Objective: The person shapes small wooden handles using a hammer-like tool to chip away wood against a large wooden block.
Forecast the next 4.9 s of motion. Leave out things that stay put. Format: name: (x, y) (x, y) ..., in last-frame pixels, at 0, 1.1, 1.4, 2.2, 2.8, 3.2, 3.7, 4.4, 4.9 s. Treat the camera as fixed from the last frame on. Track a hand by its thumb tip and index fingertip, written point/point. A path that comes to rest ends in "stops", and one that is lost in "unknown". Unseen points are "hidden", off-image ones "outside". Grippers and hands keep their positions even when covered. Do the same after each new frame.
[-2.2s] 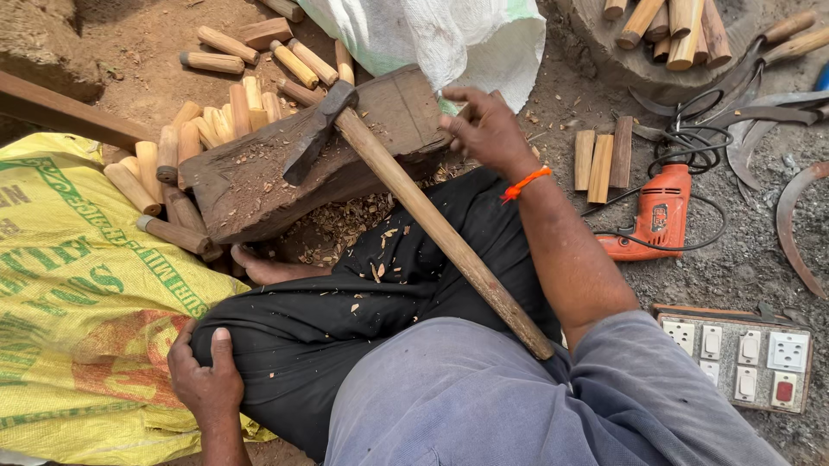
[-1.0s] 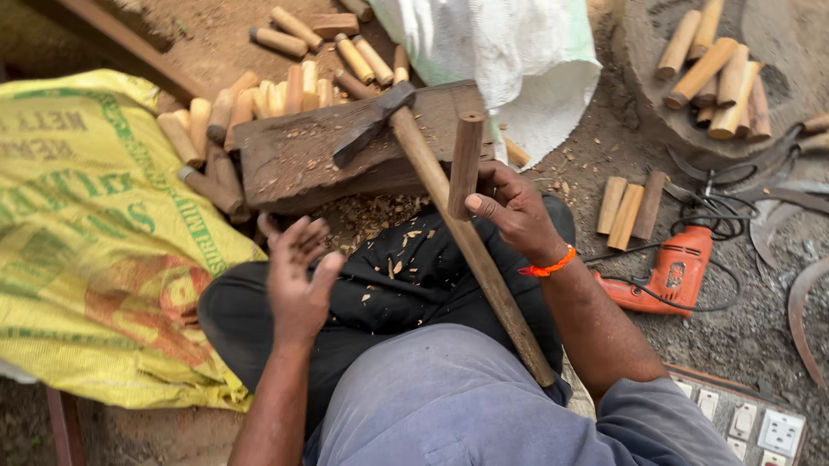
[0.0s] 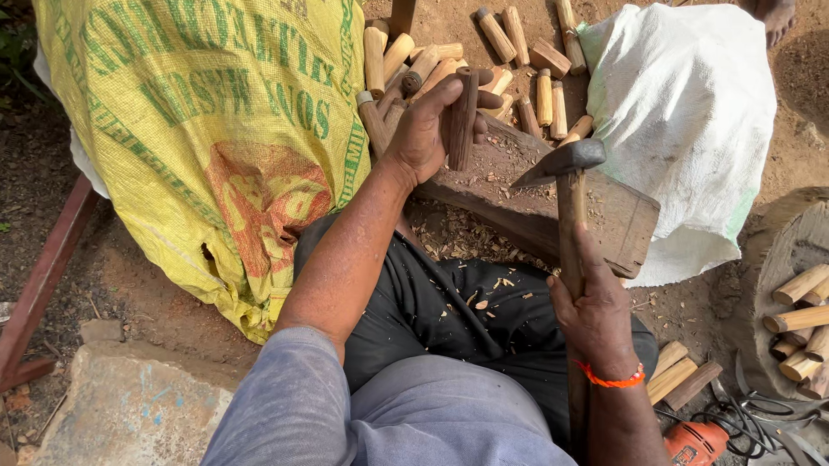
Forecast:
long-handled adze hammer: (573, 246) (547, 229) (667, 196) (494, 198) (573, 171) (502, 212) (496, 208) (526, 217) (582, 166)
dark brown wooden handle: (462, 120) (424, 117) (427, 115) (431, 113) (435, 110) (435, 115) (436, 112) (437, 116) (432, 118)
left hand: (452, 86)/(485, 74) (435, 68)/(423, 87) (436, 80)/(425, 88) (441, 83)/(439, 74) (443, 84)/(434, 79) (442, 82)/(435, 78) (444, 81)/(437, 71) (454, 75)/(434, 75) (441, 77)/(436, 73)
right hand: (554, 278)/(586, 223) (534, 274)/(562, 202) (567, 296)/(671, 216) (491, 243)/(503, 165) (550, 247)/(598, 166) (495, 243)/(506, 167) (497, 244)/(503, 167) (512, 248)/(538, 167) (542, 244)/(610, 161)

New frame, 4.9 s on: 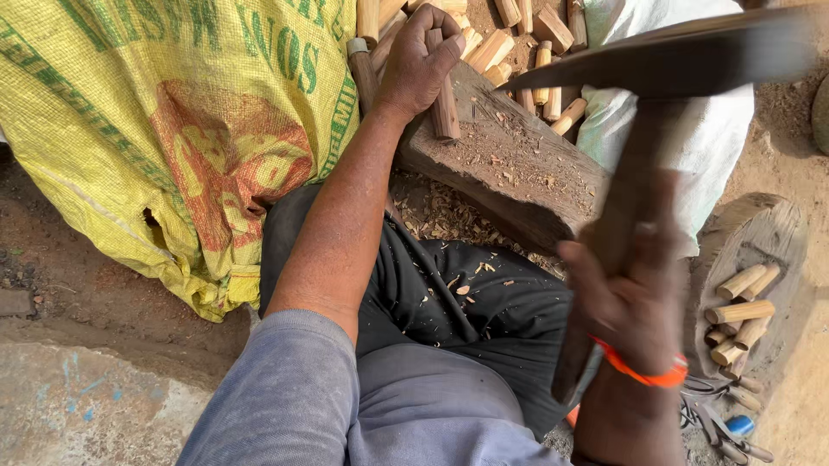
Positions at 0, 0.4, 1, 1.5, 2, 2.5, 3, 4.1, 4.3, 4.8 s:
long-handled adze hammer: (639, 175) (725, 332) (740, 203) (586, 181) (546, 195) (514, 197) (604, 174) (681, 184) (734, 209) (683, 195)
left hand: (460, 43)/(453, 37) (464, 44)/(458, 39) (458, 44)/(452, 36) (449, 16)/(438, 27) (450, 23)/(437, 29) (448, 25)/(434, 29) (452, 34)/(446, 35) (441, 30)/(440, 27) (443, 32)/(442, 24) (449, 32)/(447, 28)
right hand: (568, 247)/(661, 172) (652, 262)/(726, 231) (619, 259)/(738, 200) (550, 227)/(611, 146) (519, 234)/(566, 153) (498, 234)/(526, 155) (543, 251)/(604, 177) (609, 274)/(731, 201) (604, 269)/(738, 199) (585, 268)/(700, 198)

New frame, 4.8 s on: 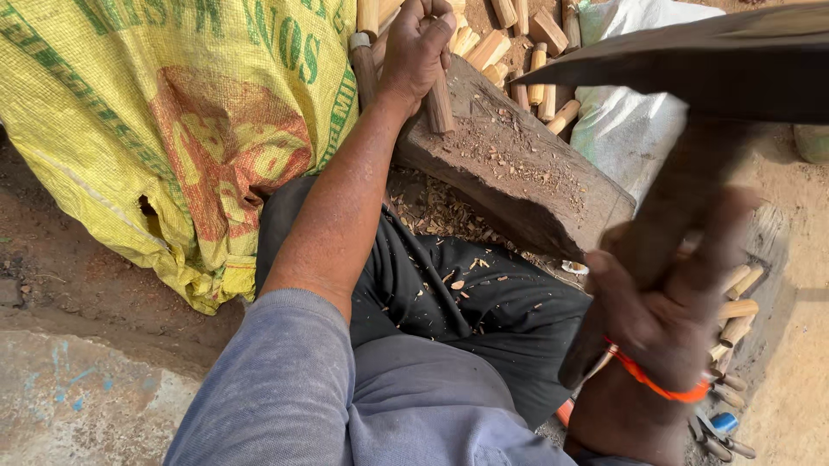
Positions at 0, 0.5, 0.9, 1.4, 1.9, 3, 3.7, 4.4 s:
long-handled adze hammer: (680, 188) (636, 175) (526, 212) (515, 215) (553, 244) (512, 252) stops
dark brown wooden handle: (437, 82) (431, 83) (434, 83) (431, 93) outside hidden hidden hidden
golden streaked wooden handle: hidden hidden hidden hidden hidden (554, 257) (591, 268) (645, 297)
left hand: (452, 21)/(450, 17) (442, 6)/(440, 13) (439, 6)/(440, 15) (430, 16)/(437, 23) outside (321, 194)/(309, 176) (310, 183)/(299, 160) (309, 182)/(300, 166)
right hand: (583, 257)/(698, 188) (579, 247)/(679, 170) (500, 236)/(536, 160) (488, 239)/(521, 168) (526, 261)/(577, 218) (550, 268)/(552, 261) (572, 279)/(584, 269) (614, 314)/(613, 287)

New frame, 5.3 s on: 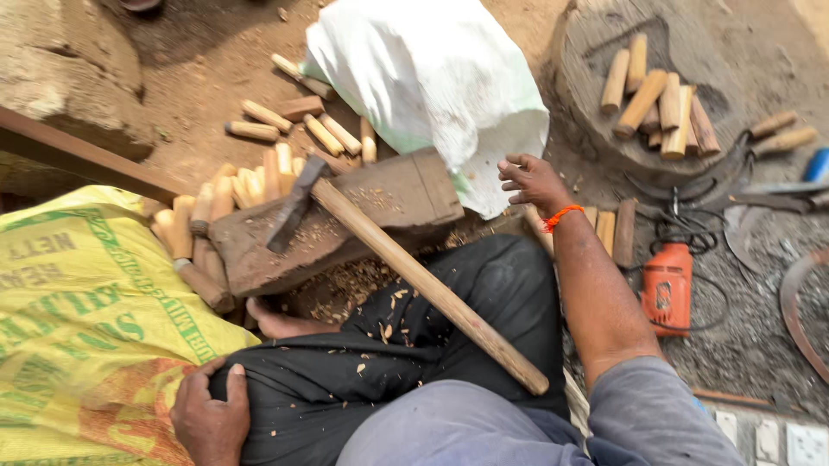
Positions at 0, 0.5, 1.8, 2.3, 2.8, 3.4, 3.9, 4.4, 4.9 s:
white woven sack: (434, 91) (420, 44) (464, 126) (423, 74) (437, 74) (424, 46) (431, 35) (444, 101) (414, 113)
left hand: (238, 367)/(221, 362) (228, 355)/(211, 351) (225, 366)/(207, 358) (224, 383)/(205, 374) (234, 378)/(218, 371) (246, 328)/(230, 323) (222, 359)/(202, 356) (204, 372)/(188, 372) (202, 370)/(187, 368)
right hand: (499, 163)/(504, 160) (443, 40)/(438, 51) (550, 259)/(566, 258) (393, 75)/(404, 34) (408, 57)/(410, 57) (527, 57)/(528, 63) (470, 14)/(471, 15) (525, 101)/(532, 94) (427, 120)/(425, 98)

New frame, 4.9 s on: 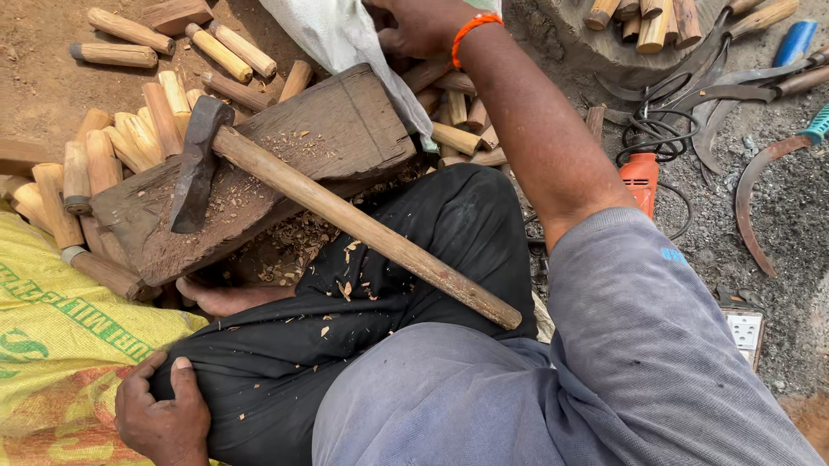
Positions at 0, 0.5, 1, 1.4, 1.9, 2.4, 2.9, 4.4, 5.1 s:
white woven sack: (350, 39) (399, 60) stops
pale tan wooden handle: hidden (501, 144) (538, 156) (538, 156) (538, 156) (538, 156) hidden hidden hidden
light yellow wooden handle: (455, 137) (455, 137) (455, 137) (460, 117) (512, 121) (533, 149) hidden hidden hidden
light brown wooden handle: (486, 159) (486, 159) (486, 159) (486, 159) (486, 159) (561, 125) (536, 98) stops
reddish brown drilled wooden handle: hidden hidden (474, 95) (474, 95) (474, 95) (474, 95) (471, 98) (425, 307) (350, 280)
left hand: (184, 366)/(167, 367) (190, 363)/(174, 367) (184, 364)/(169, 368) (180, 365)/(163, 369) (174, 370)/(162, 375) (173, 369)/(158, 375) (172, 370)/(157, 376) (334, 293)/(343, 285) (361, 304)/(352, 267)
right hand: (374, 36)/(367, 4) (517, 125)/(505, 104) (513, 121)/(537, 82) (485, 113)/(482, 114) (479, 161)/(478, 137) (538, 139)/(552, 104) (465, 134)/(459, 99) (419, 129)/(406, 116) (490, 147)/(485, 117)

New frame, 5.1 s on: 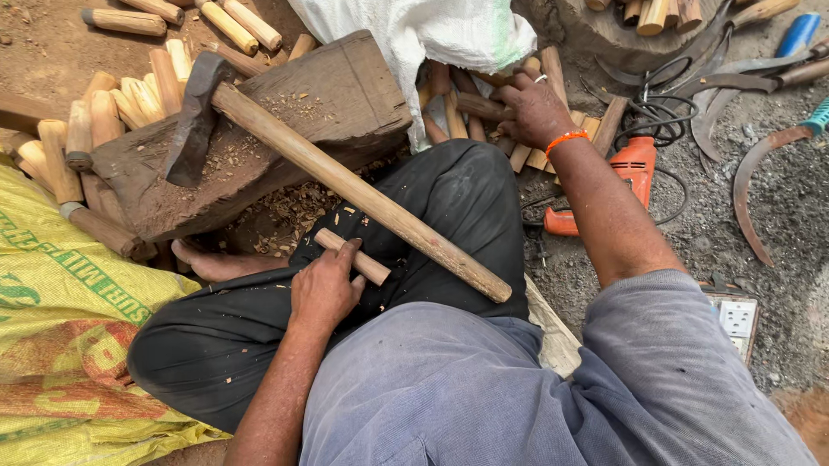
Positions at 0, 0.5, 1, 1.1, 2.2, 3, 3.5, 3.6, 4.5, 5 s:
reddish brown drilled wooden handle: (352, 256) (329, 274) (307, 287) (306, 288) (334, 202) (305, 213) stops
yellowish wooden handle: (521, 74) (541, 103) (545, 44) stops
brown drilled wooden handle: (479, 106) (479, 106) (485, 89) (511, 101) hidden (290, 207) stops
left hand: (362, 281)/(354, 243) (343, 283)/(325, 269) (315, 288)/(309, 273) (311, 289)/(308, 273) (331, 231)/(324, 190) (321, 244)/(299, 207) stops
right hand: (499, 131)/(496, 99) (538, 95)/(569, 65) (489, 104)/(483, 80) (499, 109)/(503, 80) (480, 102)/(489, 69) (432, 112)/(431, 94) (482, 74)/(475, 56) (498, 78)/(488, 58) (441, 128)/(443, 109) (451, 131)/(462, 105)

